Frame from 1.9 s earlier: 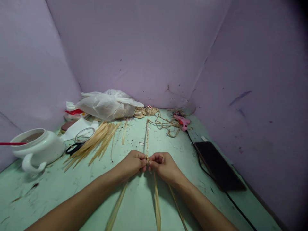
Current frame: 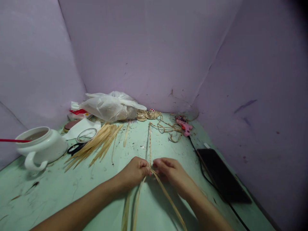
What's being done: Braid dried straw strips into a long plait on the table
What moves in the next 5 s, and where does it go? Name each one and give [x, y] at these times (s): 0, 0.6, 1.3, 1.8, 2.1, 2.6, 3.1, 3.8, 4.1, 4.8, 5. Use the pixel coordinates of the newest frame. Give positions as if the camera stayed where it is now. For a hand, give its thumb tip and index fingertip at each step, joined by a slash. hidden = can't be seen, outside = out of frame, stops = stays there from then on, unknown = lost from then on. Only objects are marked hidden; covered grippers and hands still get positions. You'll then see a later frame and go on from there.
left hand: [151, 172]/[148, 177] [147, 177]/[143, 187] [149, 169]/[150, 171] [145, 176]/[145, 181] [148, 177]/[147, 180] [149, 176]/[148, 179] [152, 176]/[150, 183] [153, 187]/[149, 192] [149, 169]/[150, 168] [143, 180]/[146, 181] [149, 179]/[153, 179]
right hand: [156, 161]/[155, 170] [151, 170]/[149, 177] [149, 172]/[149, 178] [156, 177]/[154, 182] [154, 188]/[151, 186] [157, 165]/[156, 173] [150, 173]/[153, 177] [147, 174]/[149, 176] [148, 172]/[149, 176] [151, 177]/[150, 177] [150, 176]/[150, 177]

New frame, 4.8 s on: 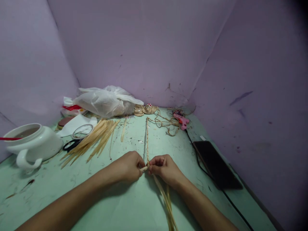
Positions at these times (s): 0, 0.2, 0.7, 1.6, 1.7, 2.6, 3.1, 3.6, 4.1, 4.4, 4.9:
left hand: [141, 173]/[144, 174] [147, 171]/[150, 171] [144, 171]/[142, 175] [150, 171]/[148, 176] [150, 172]/[146, 176] [150, 181]/[146, 184] [147, 174]/[145, 178] [147, 175]/[145, 179] [150, 173]/[148, 178] [147, 175]/[144, 180] [147, 186]/[145, 193]
right hand: [149, 170]/[148, 170] [148, 169]/[148, 170] [155, 173]/[152, 175] [147, 168]/[150, 173] [148, 169]/[150, 173] [146, 170]/[148, 170] [149, 173]/[148, 171] [153, 186]/[151, 192] [152, 164]/[151, 168] [149, 172]/[150, 175] [149, 172]/[149, 173]

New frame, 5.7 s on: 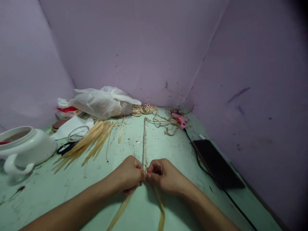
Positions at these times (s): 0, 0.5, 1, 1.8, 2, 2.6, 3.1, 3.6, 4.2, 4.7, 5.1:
left hand: [143, 178]/[142, 182] [145, 178]/[144, 183] [147, 178]/[144, 181] [146, 177]/[142, 181] [146, 177]/[141, 181] [142, 178]/[138, 188] [148, 179]/[144, 187] [144, 180]/[143, 185] [145, 183]/[144, 188] [149, 181]/[144, 186] [148, 182]/[147, 188]
right hand: [149, 177]/[148, 177] [148, 192]/[145, 199] [153, 161]/[153, 166] [149, 172]/[149, 175] [146, 171]/[151, 173] [145, 176]/[148, 181] [144, 176]/[146, 180] [148, 180]/[146, 185] [149, 207]/[143, 203] [152, 167]/[153, 169] [148, 174]/[154, 178]

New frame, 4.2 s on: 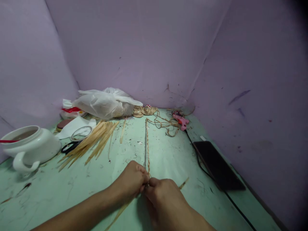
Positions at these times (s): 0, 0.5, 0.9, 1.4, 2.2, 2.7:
left hand: [146, 183]/[145, 187] [151, 180]/[146, 185] [149, 181]/[148, 187] [145, 184]/[140, 194] [149, 179]/[146, 187] [143, 184]/[141, 187]
right hand: [150, 206]/[144, 202] [153, 166]/[154, 169] [150, 174]/[155, 177] [147, 178]/[145, 184] [147, 180]/[145, 186] [154, 192]/[154, 200]

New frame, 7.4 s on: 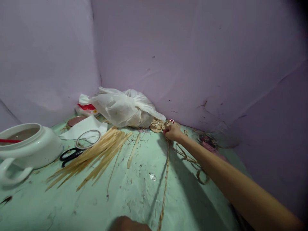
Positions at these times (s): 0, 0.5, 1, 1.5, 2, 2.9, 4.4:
braided straw plait with loose ends: [167, 176] [164, 170] [160, 172] [167, 179] [165, 179] [161, 171] [185, 125]
right hand: [166, 137]/[166, 135] [169, 142]/[167, 137] [160, 178]/[158, 176] [165, 172]/[163, 179] [168, 176]/[160, 183] [164, 178]/[163, 171] [252, 142]/[250, 140]

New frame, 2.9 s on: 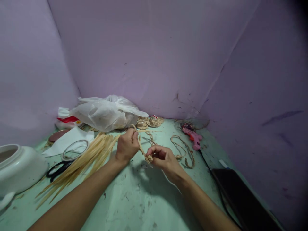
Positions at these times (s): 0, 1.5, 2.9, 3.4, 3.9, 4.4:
braided straw plait with loose ends: [147, 158] [159, 116] [152, 145] [157, 149] [149, 142] [145, 146]
left hand: [137, 133]/[137, 138] [100, 110]/[100, 114] [145, 157]/[144, 158] [154, 163]/[154, 160] [141, 149]/[140, 150] [142, 141]/[141, 145]
right hand: [149, 161]/[148, 157] [209, 118]/[210, 117] [148, 138]/[148, 133] [152, 141]/[151, 134] [154, 135]/[153, 133] [142, 153]/[145, 150]

